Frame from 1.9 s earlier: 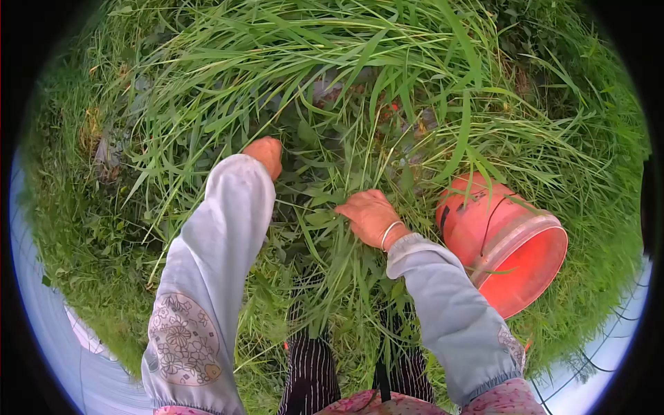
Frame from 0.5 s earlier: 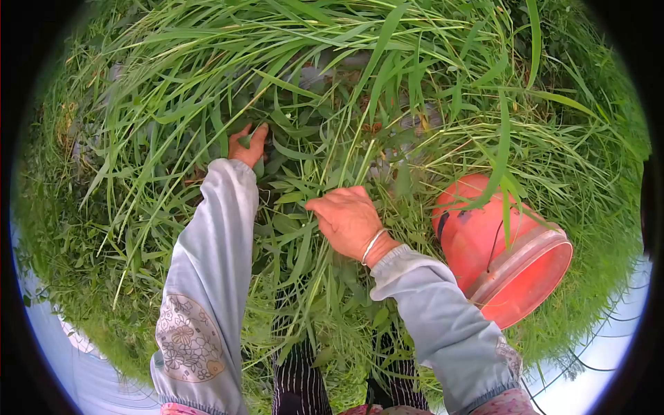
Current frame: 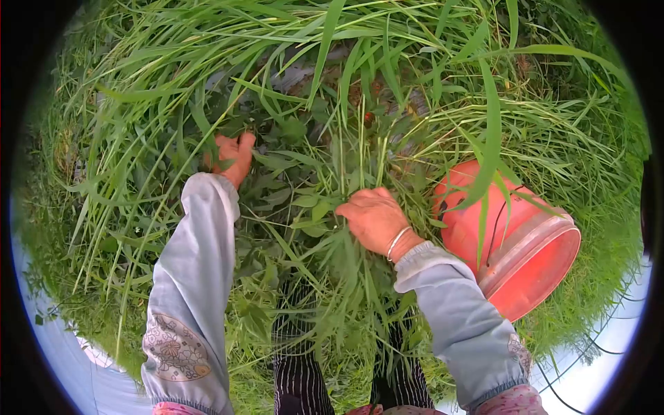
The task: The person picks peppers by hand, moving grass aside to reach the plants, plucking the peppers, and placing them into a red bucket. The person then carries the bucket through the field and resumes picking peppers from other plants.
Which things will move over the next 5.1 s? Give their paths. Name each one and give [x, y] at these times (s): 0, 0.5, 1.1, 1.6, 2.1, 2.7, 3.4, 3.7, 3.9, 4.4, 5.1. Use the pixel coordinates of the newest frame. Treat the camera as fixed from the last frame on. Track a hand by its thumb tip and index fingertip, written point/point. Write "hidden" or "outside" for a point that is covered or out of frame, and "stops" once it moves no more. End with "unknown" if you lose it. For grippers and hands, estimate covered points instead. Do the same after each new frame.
bunch of long grass: [358, 223] [382, 226] [375, 226] [294, 239] [206, 268] [206, 268] hidden hidden hidden hidden hidden
leafy pepper plant: [285, 171] [285, 171] [285, 171] [285, 171] [285, 171] [191, 192] [257, 238] [261, 234] [271, 236] [282, 235] [283, 233]
left hand: [246, 134]/[244, 123] [249, 186]/[250, 174] [172, 116]/[191, 100] [257, 222]/[253, 202] [233, 231]/[237, 208] [101, 160]/[109, 135] [151, 221]/[157, 201] [215, 199]/[216, 181] [250, 216]/[244, 196] [274, 226]/[275, 202] [265, 213]/[262, 208]
right hand: [354, 221]/[344, 214] [377, 213]/[365, 207] [377, 215]/[364, 208] [306, 194]/[305, 191] [240, 118]/[242, 107] [250, 165]/[242, 145] [279, 190]/[269, 184] [288, 193]/[280, 186] [298, 193]/[273, 182] [311, 190]/[285, 191] [311, 186]/[282, 189]

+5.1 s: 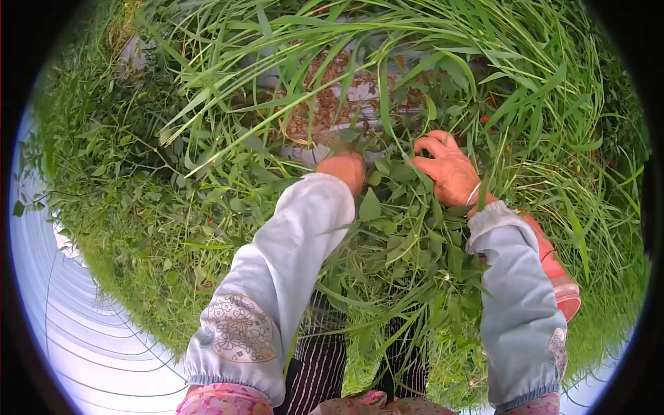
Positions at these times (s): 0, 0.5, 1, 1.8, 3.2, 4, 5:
red plastic bucket: [552, 275] [552, 275] [552, 275] [540, 316] [524, 332] [561, 348] [531, 370]
leafy pepper plant: [405, 207] [408, 220] [439, 221] [578, 293] hidden hidden hidden
left hand: [356, 173]/[351, 167] [320, 177]/[325, 170] [326, 203]/[320, 200] [552, 380]/[563, 362] [425, 369]/[416, 350] unknown
right hand: [436, 175]/[413, 164] [414, 161]/[394, 142] [456, 179]/[446, 153] [482, 369]/[476, 360] [491, 374]/[491, 367] [534, 378]/[535, 369] [513, 394]/[512, 390]

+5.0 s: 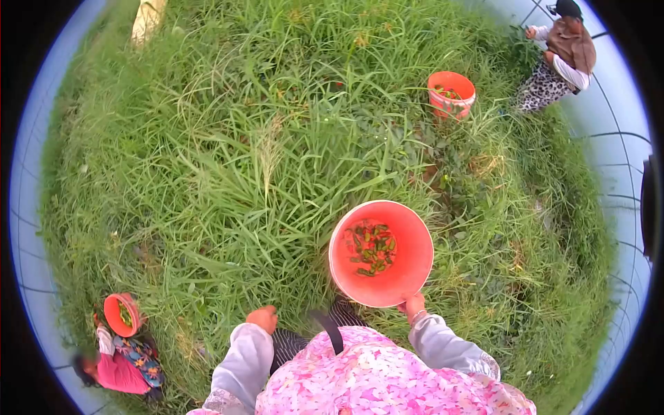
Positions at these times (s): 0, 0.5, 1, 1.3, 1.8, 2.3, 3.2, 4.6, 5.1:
red plastic bucket: [381, 253] [377, 246] [344, 216] [353, 202] [344, 209] [337, 198] [206, 16] hidden [208, 128]
left hand: [276, 316]/[274, 310] [244, 274]/[244, 269] [221, 237]/[223, 235] [214, 229]/[214, 230] [235, 199]/[238, 199] [207, 153]/[210, 152] [146, 119]/[146, 120] unknown
right hand: [404, 294]/[403, 289] [400, 287]/[399, 283] [365, 256]/[366, 256] [364, 251]/[365, 250] [351, 256]/[353, 252] [345, 246]/[348, 242] [220, 33]/[224, 33] unknown

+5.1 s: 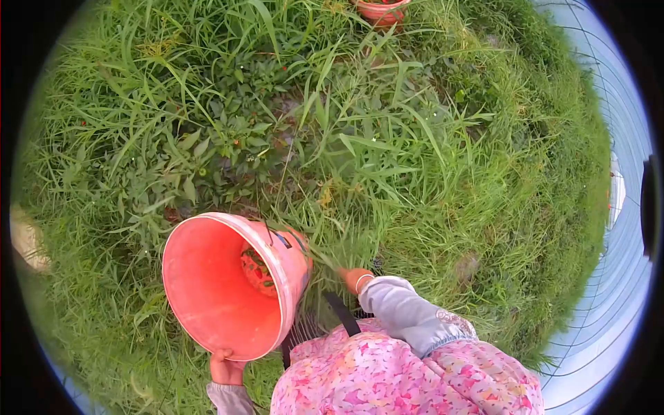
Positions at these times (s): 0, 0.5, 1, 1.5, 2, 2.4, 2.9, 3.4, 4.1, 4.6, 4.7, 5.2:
red plastic bucket: [237, 284] [208, 263] [284, 244] [272, 233] [266, 231] [275, 225] [277, 222] [256, 231] [246, 235] [265, 226] stops
left hand: [229, 353]/[225, 333] [233, 329]/[224, 313] [287, 288]/[281, 278] [275, 277]/[276, 273] [267, 273]/[267, 268] [274, 272]/[272, 264] [274, 268]/[274, 264] [255, 268]/[246, 264] [233, 273]/[222, 263] [443, 172]/[446, 169] [437, 163]/[441, 160] [401, 139]/[407, 135]
right hand: [351, 283]/[341, 271] [335, 305]/[336, 305] [349, 276]/[349, 279] [372, 181]/[363, 177] [429, 258]/[429, 257] [418, 260]/[420, 259] [410, 275]/[411, 272] [423, 247]/[419, 243] [445, 205]/[444, 203] [427, 237]/[427, 233] [432, 227]/[430, 223] [405, 197]/[401, 189]

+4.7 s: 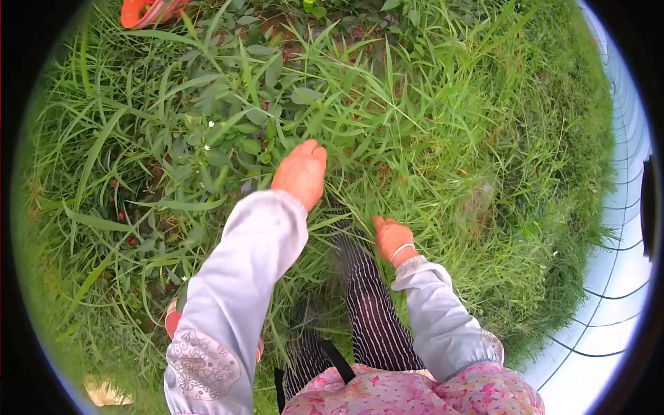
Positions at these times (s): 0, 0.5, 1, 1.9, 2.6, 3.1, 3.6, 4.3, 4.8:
leafy pepper plant: [228, 130] [227, 109] [212, 144] [212, 160] [200, 162] [198, 175] [207, 175] [215, 174] [213, 177]
handful of green peppers: hidden hidden hidden hidden [228, 199] [218, 233] [228, 273] [288, 300] [275, 224]
left hand: [312, 165]/[318, 152] [241, 166]/[248, 149] [197, 194]/[216, 167] [216, 211]/[221, 199] [233, 228]/[219, 206] [240, 241]/[232, 228] [237, 271]/[234, 257] [300, 305]/[294, 296] [278, 223]/[264, 209]
right hand: [382, 233]/[379, 225] [287, 259]/[279, 246] [298, 223]/[293, 216] [248, 201]/[248, 193] [257, 171]/[250, 184] [236, 189]/[236, 199] [244, 185]/[242, 193] [257, 177]/[255, 184] [272, 176]/[267, 183]

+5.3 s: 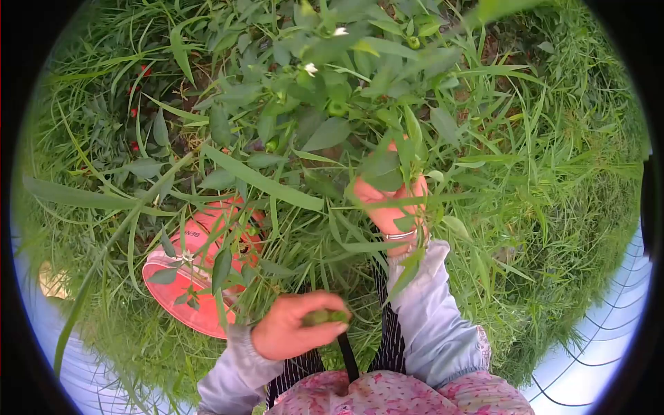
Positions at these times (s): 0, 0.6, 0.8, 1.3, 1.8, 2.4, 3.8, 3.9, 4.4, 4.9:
leafy pepper plant: [337, 109] [346, 86] [339, 102] [325, 116] [288, 114] [295, 109] [309, 86] [304, 90] [302, 91] [296, 61]
red pepper: hidden hidden hidden [346, 129] [346, 129] [346, 129] [325, 142] [320, 151] [337, 223] [436, 73]
left hand: [343, 330]/[341, 316] [319, 322]/[321, 312] [316, 163]/[318, 142] [305, 204]/[299, 173] [303, 253]/[289, 236] [281, 201]/[272, 215] [339, 164]/[332, 142] [324, 168]/[323, 152] [344, 226]/[352, 212] [433, 82]/[429, 67]
right hand: [409, 152]/[401, 146] [422, 134]/[419, 148] [407, 149]/[393, 147] [370, 150]/[350, 134] [305, 187]/[303, 178] [307, 191]/[307, 169] [315, 202]/[317, 203] [310, 208]/[312, 207] [307, 213]/[308, 207] [286, 212]/[284, 208]

